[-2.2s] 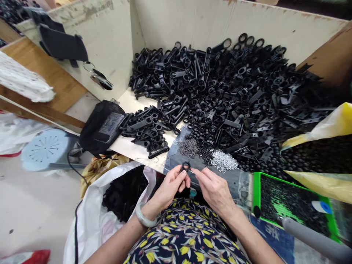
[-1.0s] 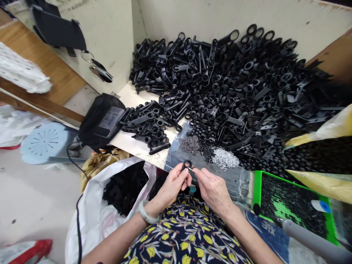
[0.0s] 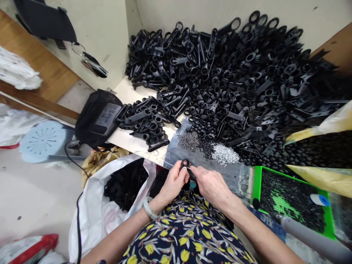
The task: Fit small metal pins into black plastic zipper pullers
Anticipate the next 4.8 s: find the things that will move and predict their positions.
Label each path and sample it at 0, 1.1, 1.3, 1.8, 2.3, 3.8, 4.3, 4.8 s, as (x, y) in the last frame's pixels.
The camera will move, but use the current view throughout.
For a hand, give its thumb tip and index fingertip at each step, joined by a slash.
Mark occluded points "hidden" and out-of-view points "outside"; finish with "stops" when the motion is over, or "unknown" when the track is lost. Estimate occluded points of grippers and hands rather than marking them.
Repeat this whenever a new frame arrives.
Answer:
black plastic ring-ended puller: (184, 164) (175, 160) (177, 163) (174, 164) (172, 169) (174, 156) (178, 156) hidden
thin metal pin tool: (189, 168) (184, 170) (182, 168) (179, 168) (178, 173) (200, 156) (191, 154) (185, 159)
left hand: (188, 167)/(188, 170) (179, 163)/(181, 162) (179, 166)/(182, 166) (177, 167)/(180, 167) (175, 173)/(179, 172) (177, 160)/(180, 158) (184, 160)/(184, 154) unknown
right hand: (199, 176)/(190, 172) (191, 177)/(181, 173) (189, 174)/(182, 173) (188, 176)/(180, 174) (187, 181)/(178, 178) (205, 165)/(199, 158) (193, 160)/(189, 159) (189, 162)/(186, 161)

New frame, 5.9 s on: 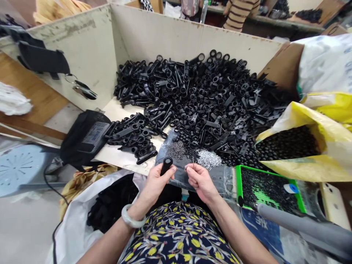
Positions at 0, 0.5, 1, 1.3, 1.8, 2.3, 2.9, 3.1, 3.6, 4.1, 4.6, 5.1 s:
black plastic ring-ended puller: (167, 166) (168, 169) (170, 171) (170, 170) (174, 173) (176, 173) (179, 171) (177, 170) (179, 171) (178, 172) stops
thin metal pin tool: (193, 161) (188, 166) (189, 169) (189, 168) (190, 169) (191, 166) (193, 166) (194, 166) (189, 169) (186, 171) (187, 173) (185, 174)
left hand: (176, 167)/(173, 173) (179, 170)/(177, 176) (181, 174)/(180, 178) (181, 172)/(177, 176) (182, 177)/(182, 177) (183, 178)/(184, 178) (179, 169)/(180, 167) (178, 168)/(180, 167) (179, 169)/(180, 175) (178, 175)/(180, 176) stops
right hand: (186, 169)/(186, 170) (182, 171)/(180, 173) (181, 173)/(181, 173) (182, 174)/(181, 174) (185, 174)/(185, 174) (184, 173)/(183, 172) (186, 172)/(186, 172) (187, 172)/(187, 172) (184, 174)/(184, 174) (182, 174)/(180, 172) (181, 175)/(179, 175) (182, 177)/(178, 175)

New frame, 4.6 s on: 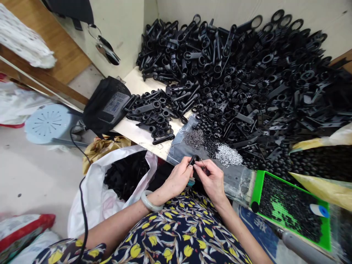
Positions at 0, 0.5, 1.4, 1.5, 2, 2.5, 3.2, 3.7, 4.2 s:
black plastic ring-ended puller: (194, 161) (192, 162) (190, 163) (191, 163) (188, 160) (189, 160) (190, 162) (158, 138) (143, 107)
thin metal pin tool: (203, 165) (201, 166) (195, 165) (196, 165) (195, 162) (193, 163) (194, 165) (201, 160) (184, 103)
left hand: (192, 166)/(195, 166) (193, 166)/(195, 167) (193, 166)/(194, 164) (193, 166)/(194, 164) (193, 162)/(192, 161) (194, 162)/(192, 160) (191, 164)/(192, 162) (163, 140)/(162, 133) (151, 114)/(152, 105)
right hand: (197, 165)/(195, 166) (198, 168)/(193, 165) (200, 174)/(191, 164) (200, 173)/(191, 164) (204, 174)/(196, 162) (201, 173)/(193, 163) (202, 176)/(195, 171) (207, 165)/(199, 157) (184, 107)/(186, 117)

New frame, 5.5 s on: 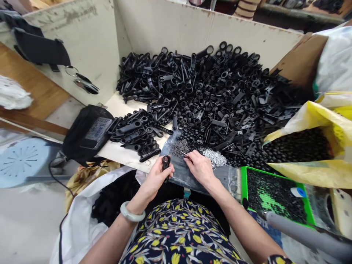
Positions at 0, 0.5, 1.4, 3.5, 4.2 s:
black plastic ring-ended puller: (166, 164) (179, 162) (176, 165) (176, 172) (176, 174)
thin metal pin tool: (185, 155) (192, 160) (193, 163) (200, 164) (198, 165)
left hand: (174, 165)/(172, 158) (180, 162)/(182, 161) (176, 165)/(179, 163) (188, 166)/(188, 170) (190, 168)/(189, 175)
right hand: (186, 158)/(186, 159) (194, 168)/(192, 170) (196, 171)/(193, 173) (192, 168)/(189, 169) (192, 168)/(189, 168)

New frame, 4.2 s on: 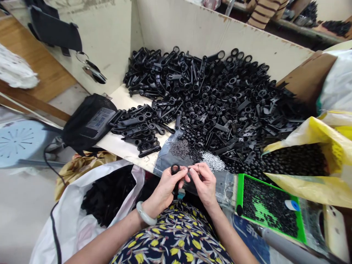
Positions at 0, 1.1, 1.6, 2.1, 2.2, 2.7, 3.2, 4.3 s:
black plastic ring-ended puller: (175, 173) (178, 175) (182, 180) (177, 174) (180, 173) (180, 169) stops
thin metal pin tool: (198, 167) (197, 168) (211, 165) (208, 168) (207, 169) (204, 168) (202, 169) (191, 171)
left hand: (190, 168)/(188, 176) (192, 170)/(187, 173) (184, 173)/(193, 172) (184, 169)/(184, 167) (183, 168)/(184, 166) (180, 167)/(182, 170) (181, 171)/(182, 170) (185, 173)/(185, 167)
right hand: (192, 169)/(188, 169) (192, 174)/(190, 169) (201, 168)/(200, 166) (199, 171)/(198, 170) (198, 173)/(196, 171) (196, 174)/(194, 172) (194, 174)/(193, 173) (186, 175)/(184, 171)

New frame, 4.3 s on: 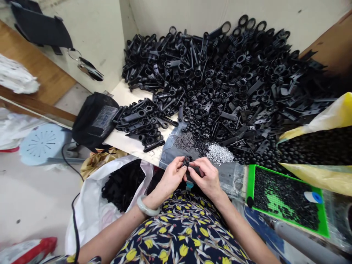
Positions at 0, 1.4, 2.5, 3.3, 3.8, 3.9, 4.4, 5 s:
thin metal pin tool: (196, 164) (194, 164) (187, 166) (189, 162) (188, 163) stops
right hand: (191, 168)/(189, 165) (189, 165)/(187, 166) (194, 170)/(185, 164) (199, 171)/(191, 161) (196, 171)/(189, 163) stops

